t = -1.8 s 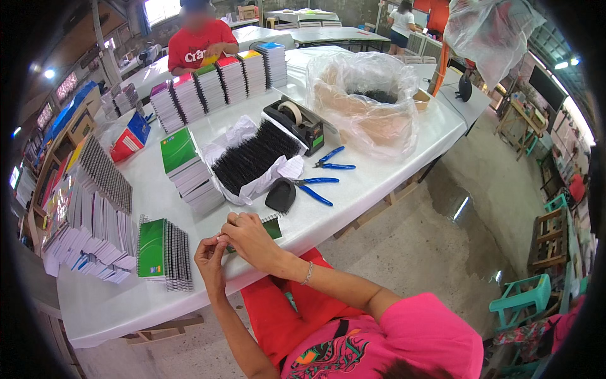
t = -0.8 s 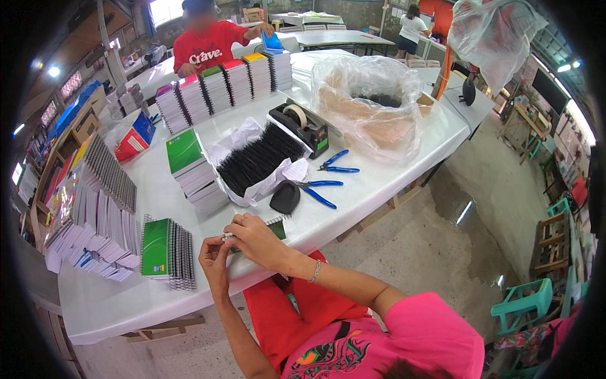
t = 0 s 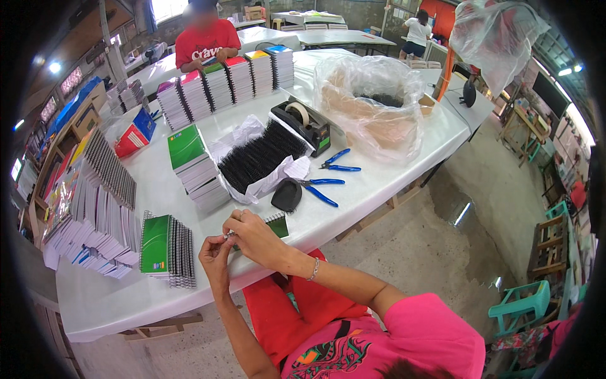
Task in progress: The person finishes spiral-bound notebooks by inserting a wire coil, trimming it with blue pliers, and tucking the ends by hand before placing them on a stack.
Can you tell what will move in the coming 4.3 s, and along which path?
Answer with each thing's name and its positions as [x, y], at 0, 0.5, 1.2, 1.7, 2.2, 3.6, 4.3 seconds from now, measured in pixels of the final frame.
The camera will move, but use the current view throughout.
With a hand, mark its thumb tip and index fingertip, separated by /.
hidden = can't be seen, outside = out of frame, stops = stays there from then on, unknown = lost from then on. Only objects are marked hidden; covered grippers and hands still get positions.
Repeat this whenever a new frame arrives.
green notebook: [273, 227] [273, 228] [275, 228] [266, 231] [263, 231] [137, 240] [166, 248]
blue-handled pliers: [318, 188] [318, 188] [318, 188] [321, 186] [261, 247] [321, 178] [320, 178]
left hand: [229, 240]/[224, 239] [229, 240]/[224, 240] [234, 237]/[226, 235] [250, 237]/[245, 223] [247, 240]/[245, 231] [113, 205]/[125, 193] [172, 209]/[184, 211]
right hand: [232, 238]/[228, 231] [231, 239]/[228, 233] [236, 237]/[231, 231] [322, 196]/[328, 172] [274, 262]/[270, 229] [322, 184]/[326, 167] [309, 171]/[309, 161]

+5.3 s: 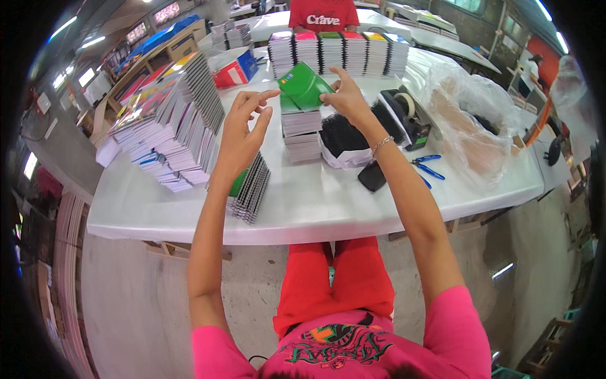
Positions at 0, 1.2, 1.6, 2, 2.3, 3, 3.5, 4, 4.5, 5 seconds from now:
green notebook: [305, 86] [320, 190] [324, 187] [319, 187] [324, 187] [320, 188] [325, 185] stops
left hand: [268, 112]/[276, 94] [340, 196]/[317, 184] [342, 188]/[319, 179] [339, 188]/[318, 180] [343, 188]/[322, 180] [342, 187]/[320, 181] [345, 186]/[322, 179] [347, 187]/[325, 178] [346, 186]/[324, 179] [336, 181]/[323, 178]
right hand: [320, 99]/[329, 75] [367, 127]/[367, 121] [367, 126]/[367, 121] [360, 131]/[367, 120] [362, 130]/[365, 116] [362, 126]/[365, 113] [369, 115]/[361, 109] [358, 179]/[355, 175] [356, 184]/[355, 182] [351, 175]/[352, 172]

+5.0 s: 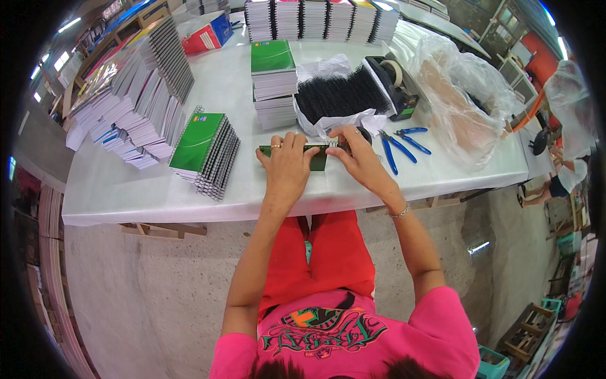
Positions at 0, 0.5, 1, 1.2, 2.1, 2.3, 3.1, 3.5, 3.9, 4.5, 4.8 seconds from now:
black rubber pad: [363, 136] [363, 136] [354, 144] [345, 144] [329, 155] [338, 148] [323, 168] [311, 164] [298, 159] [294, 153] [309, 154]
black wire coil: [335, 145] [374, 152] [347, 172] [345, 175] [347, 176] [343, 173] [333, 175] [325, 171] [322, 169] [311, 160] [316, 150]
left hand: [317, 150]/[302, 146] [298, 146]/[280, 132] [301, 162]/[273, 141] [306, 166]/[275, 140] [310, 168]/[283, 141] [311, 167]/[285, 139] [307, 171]/[280, 128] [306, 172]/[283, 132] [305, 169]/[283, 131] [307, 169]/[288, 133] [307, 161]/[288, 140]
right hand: [334, 144]/[335, 140] [329, 143]/[331, 142] [353, 165]/[355, 142] [369, 146]/[364, 146] [334, 164]/[331, 156] [357, 143]/[338, 148] [342, 163]/[337, 163] [333, 158]/[330, 158] [320, 159]/[325, 154] [315, 155]/[320, 148] [347, 154]/[353, 129]

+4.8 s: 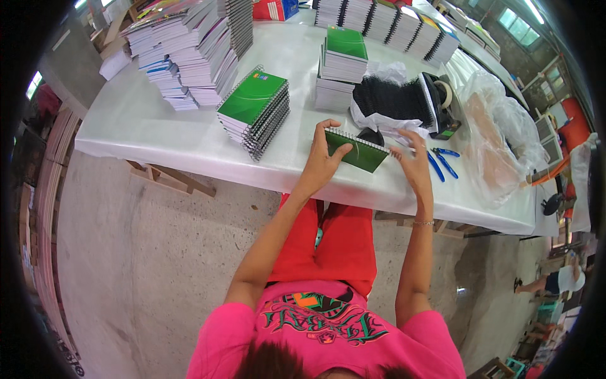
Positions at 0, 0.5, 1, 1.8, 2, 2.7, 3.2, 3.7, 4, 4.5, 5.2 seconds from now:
green notebook: [356, 151] [358, 154] [364, 155] [365, 155] [369, 152] [257, 86] [257, 90] [259, 90] [271, 88] stops
blue-handled pliers: [435, 164] [432, 162] [343, 166] [343, 170] [361, 181] [419, 155] [434, 157] stops
black wire coil: [362, 141] [366, 147] [367, 149] [367, 148] [372, 143] [234, 75] [241, 79] hidden hidden hidden hidden
left hand: [351, 148]/[338, 124] [345, 145]/[340, 140] [333, 149]/[339, 142] [332, 153]/[340, 144] [337, 153]/[344, 142] [225, 89]/[218, 87] [226, 96]/[224, 96] [225, 96]/[221, 98] [242, 76]/[225, 68] [196, 105]/[211, 104] [219, 121]/[218, 112]
right hand: [387, 155]/[398, 133] [416, 165]/[434, 153] [332, 185]/[349, 158] [332, 182]/[349, 163] [364, 169]/[343, 179] [413, 157]/[422, 147] [394, 107]/[400, 95] [355, 40]/[365, 45] [357, 45]/[381, 38] [271, 156]/[273, 127] [267, 162]/[266, 130]

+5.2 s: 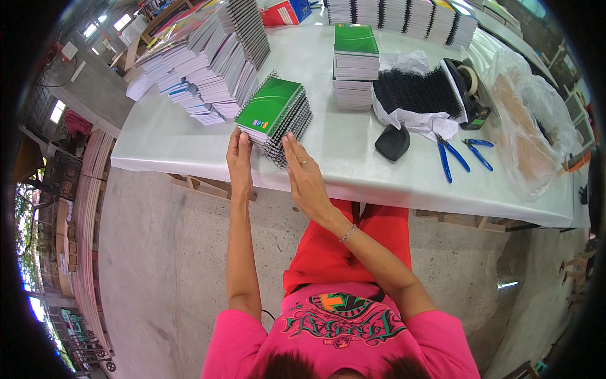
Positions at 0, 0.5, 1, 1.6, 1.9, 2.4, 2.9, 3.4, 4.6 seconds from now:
green notebook: [356, 39] [356, 39] [356, 39] [356, 39] [356, 39] [356, 39] [356, 39] [365, 37] [360, 153]
left hand: [242, 133]/[242, 124] [242, 132]/[243, 122] [238, 130]/[246, 119] [235, 130]/[244, 120] [221, 97]/[250, 96] [240, 80]/[263, 97] [223, 78]/[240, 81] [275, 66]/[281, 47] [344, 156]/[356, 144]
right hand: [293, 169]/[287, 138] [292, 168]/[289, 136] [294, 171]/[281, 138] [294, 170]/[286, 136] [308, 151]/[311, 109] unknown

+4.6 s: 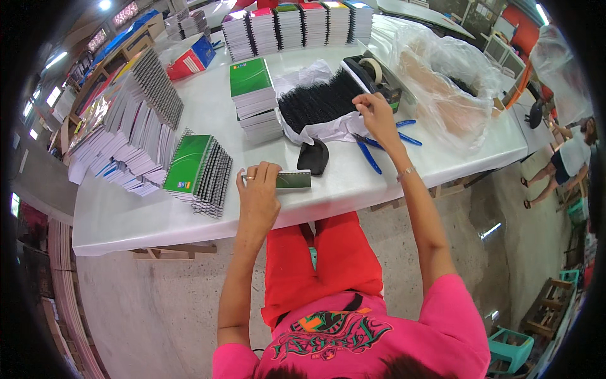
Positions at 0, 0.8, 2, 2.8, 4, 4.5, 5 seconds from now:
black rubber pad: [312, 157] [312, 157] [312, 157] [312, 157] [312, 159] [338, 155] [334, 155]
black wire coil: hidden hidden [338, 157] [325, 170] [337, 177] [343, 189] [335, 181]
left hand: [271, 187]/[278, 172] [320, 177]/[292, 173] [316, 177]/[297, 171] [316, 176]/[296, 168] [289, 182]/[266, 171] [300, 184]/[273, 166] [305, 183]/[278, 163]
right hand: [357, 106]/[354, 102] [307, 105]/[312, 96] [329, 166]/[323, 158] [329, 172]/[323, 169] [321, 168]/[316, 156] [363, 150]/[351, 152] [337, 169]/[341, 164]

